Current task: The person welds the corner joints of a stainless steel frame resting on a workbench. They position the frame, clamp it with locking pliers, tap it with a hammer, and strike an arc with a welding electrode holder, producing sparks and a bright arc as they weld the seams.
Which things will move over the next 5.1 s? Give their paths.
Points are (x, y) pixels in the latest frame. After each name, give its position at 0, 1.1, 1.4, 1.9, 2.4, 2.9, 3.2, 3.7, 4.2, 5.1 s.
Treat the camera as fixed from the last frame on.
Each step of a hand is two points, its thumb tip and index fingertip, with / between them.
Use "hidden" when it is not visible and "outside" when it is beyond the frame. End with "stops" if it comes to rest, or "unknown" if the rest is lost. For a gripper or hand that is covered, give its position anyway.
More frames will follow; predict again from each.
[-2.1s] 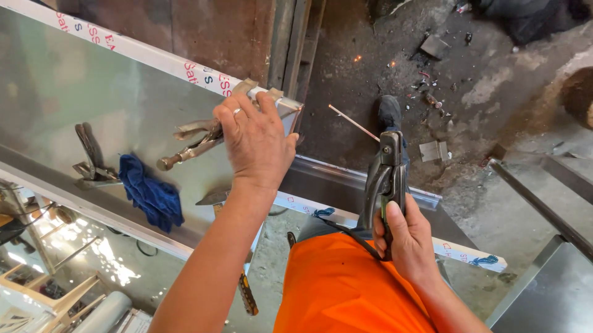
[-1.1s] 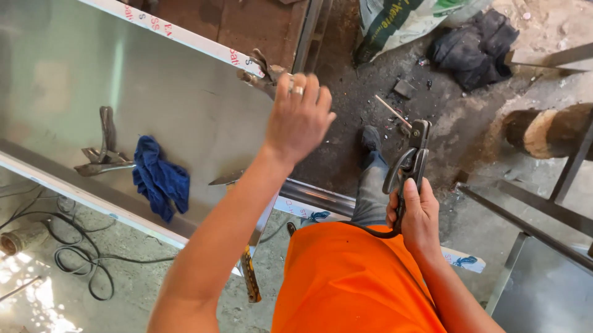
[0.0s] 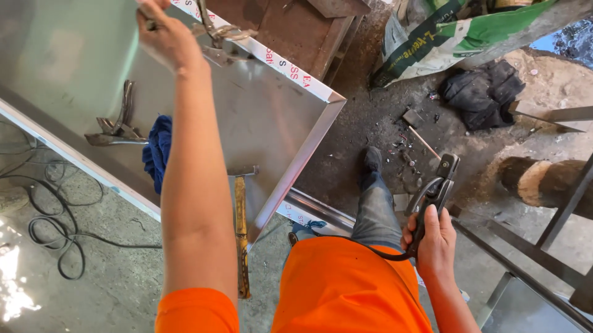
welding electrode holder with rod: (437, 194) (273, 153) (292, 171) (301, 168) (301, 168) (301, 168) (297, 169) (292, 170) (291, 170) (295, 178)
silver locking pliers: (211, 30) (218, 109) stops
yellow-handled hammer: (241, 217) (241, 217) (232, 212) (209, 203) (288, 177) (407, 151) (400, 143) (374, 142) (368, 146) (405, 98)
stainless steel tray frame: (162, 97) (162, 97) (162, 97) (162, 97) (162, 97) (162, 97) (171, 99) (158, 98) (159, 102) (168, 109)
left hand: outside/(168, 5) (248, 198)/(232, 197) (249, 202)/(243, 207) (230, 197)/(227, 202) (304, 185)/(292, 182) (302, 179)/(276, 171) (321, 172)/(285, 156) (310, 169)/(280, 164) stops
right hand: (433, 206)/(422, 208) (283, 176)/(285, 156) (299, 186)/(301, 169) (308, 193)/(313, 170) (314, 203)/(316, 180) (379, 172)/(381, 174) (390, 140)/(379, 153) (358, 141)/(345, 155) (355, 140)/(342, 153) (393, 119)/(403, 123)

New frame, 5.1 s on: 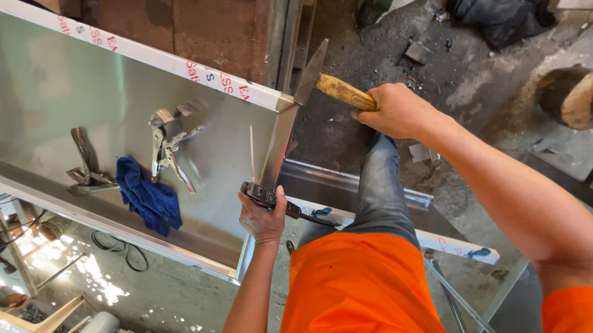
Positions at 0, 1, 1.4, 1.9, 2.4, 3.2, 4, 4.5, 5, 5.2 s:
welding electrode holder with rod: (267, 199) (265, 201) (267, 200) (267, 197) (264, 196) (223, 176) (224, 168) stops
yellow-handled hammer: (357, 97) (360, 88) (362, 86) (371, 94) (312, 130) (279, 108) (302, 109) (286, 107) (276, 152) (278, 152)
stainless steel tray frame: (134, 139) (139, 142) (139, 142) (148, 142) (133, 153) (121, 139) (141, 149) (142, 152) (133, 138) (130, 140)
left hand: (280, 187)/(250, 190) (281, 189)/(253, 192) (281, 189)/(252, 191) (281, 186)/(251, 189) (279, 188)/(251, 189) (238, 165)/(215, 173) (239, 159)/(216, 168) (239, 160)/(217, 169) (244, 161)/(220, 170) (245, 162)/(223, 170)
right hand: (357, 114)/(374, 111) (364, 109)/(374, 104) (364, 112)/(373, 109) (360, 115)/(371, 117) (296, 130)/(303, 137) (257, 103)/(278, 111) (299, 115)/(320, 115) (286, 112)/(308, 118) (284, 120)/(276, 143) (278, 122)/(274, 144)

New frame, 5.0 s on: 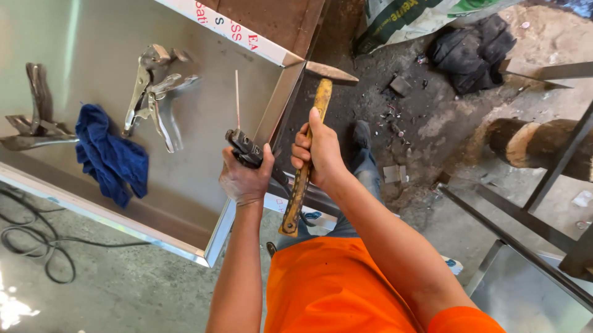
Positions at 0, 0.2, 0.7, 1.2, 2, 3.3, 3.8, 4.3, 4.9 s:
welding electrode holder with rod: (246, 150) (244, 148) (243, 144) (248, 146) (250, 146) (251, 152) (255, 159) (367, 151) (363, 148)
yellow-handled hammer: (311, 137) (314, 137) (328, 125) (331, 90) (327, 84) outside (324, 3) stops
stainless steel tray frame: (139, 106) (139, 108) (140, 115) (140, 123) (140, 129) (123, 116) (139, 88) (123, 99) (132, 76)
left hand: (267, 146)/(239, 152) (268, 146)/(242, 152) (264, 141)/(237, 148) (265, 140)/(238, 148) (266, 141)/(239, 149) (269, 144)/(238, 146) (274, 151)/(242, 145) (299, 94)/(277, 57) (291, 58)/(286, 80)
right hand: (320, 109)/(307, 130) (315, 109)/(305, 130) (323, 108)/(318, 129) (330, 101)/(351, 108) (324, 97)/(349, 102) (328, 13)/outside (300, 161)/(292, 136) (350, 161)/(355, 151) (348, 161)/(352, 152)

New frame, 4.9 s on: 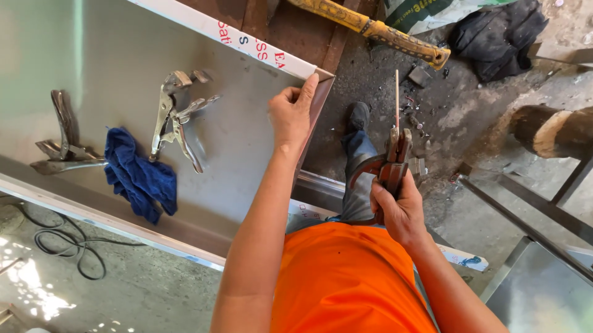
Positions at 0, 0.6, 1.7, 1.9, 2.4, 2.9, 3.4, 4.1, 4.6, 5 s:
welding electrode holder with rod: (393, 170) (376, 182) (388, 179) (382, 178) (376, 178) (367, 179) (355, 185) (345, 182) (350, 179) (365, 182)
stainless steel tray frame: (158, 116) (158, 124) (133, 132) (128, 132) (130, 126) (130, 126) (128, 130) (138, 114) (135, 118) (120, 126)
left hand: (314, 79)/(308, 98) (300, 73)/(305, 101) (295, 91)/(308, 109) (295, 89)/(312, 104) (299, 89)/(309, 110) (296, 90)/(306, 110) (273, 67)/(251, 30) (270, 39)/(265, 49) (271, 42)/(267, 47) (307, 90)/(298, 86)
right hand: (378, 183)/(381, 174) (363, 200)/(367, 190) (371, 199)/(377, 188) (366, 199)/(371, 188) (360, 198)/(363, 189) (353, 200)/(355, 187) (344, 204)/(349, 196) (336, 202)/(344, 183) (339, 200)/(347, 179) (351, 201)/(357, 193)

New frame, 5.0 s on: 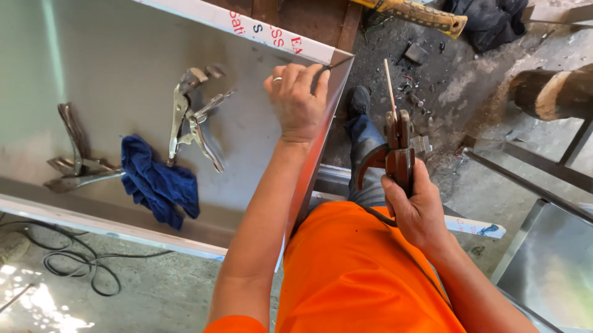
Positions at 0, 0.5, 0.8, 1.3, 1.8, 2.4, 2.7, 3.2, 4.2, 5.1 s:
welding electrode holder with rod: (399, 159) (413, 167) (419, 168) (429, 167) (426, 167) (426, 171) (423, 170) (425, 171) (430, 169) (415, 169)
left hand: (329, 74)/(320, 70) (323, 64)/(323, 69) (314, 62)/(312, 67) (324, 67)/(319, 68) (323, 66)/(320, 73) (322, 66)/(320, 68) (322, 65)/(322, 70) (326, 74)/(323, 66) (321, 65)/(319, 70) (325, 51)/(319, 52)
right hand: (387, 180)/(392, 171) (400, 187)/(404, 175) (406, 189)/(410, 176) (413, 188)/(417, 179) (410, 189)/(414, 177) (411, 191)/(416, 179) (409, 190)/(414, 179) (412, 191)/(415, 177) (415, 189)/(419, 176) (405, 190)/(408, 174)

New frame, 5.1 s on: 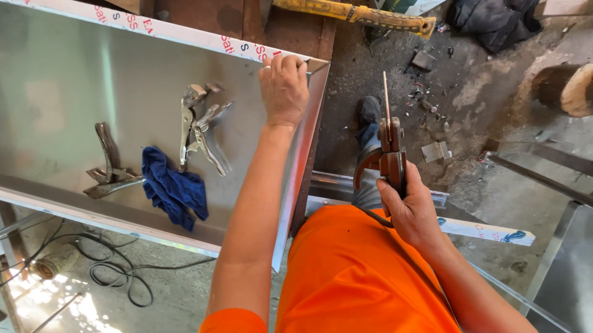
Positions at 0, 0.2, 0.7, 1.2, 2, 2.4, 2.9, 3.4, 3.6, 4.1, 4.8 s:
welding electrode holder with rod: (391, 162) (390, 163) (381, 160) (363, 158) (348, 150) (393, 149) (429, 125) (461, 173) (454, 149) (451, 104) (453, 105)
stainless steel tray frame: (156, 128) (156, 128) (156, 128) (160, 127) (167, 115) (184, 118) (204, 104) (199, 146) (213, 144) (247, 129) (262, 159)
left hand: (304, 61)/(298, 63) (301, 59)/(295, 61) (312, 71)/(284, 58) (301, 49)/(273, 43) (274, 41)/(267, 50) (281, 56)/(272, 48) (307, 91)/(286, 77) (323, 106)/(299, 106) (321, 108)/(299, 111) (319, 106)/(305, 115) (323, 112)/(309, 121)
right hand: (382, 183)/(386, 167) (381, 184)/(384, 169) (374, 181)/(377, 163) (361, 176)/(362, 154) (344, 168)/(349, 151) (390, 166)/(393, 146) (432, 142)/(422, 144) (466, 191)/(454, 192) (463, 168)/(453, 170) (469, 113)/(450, 116) (466, 116)/(443, 114)

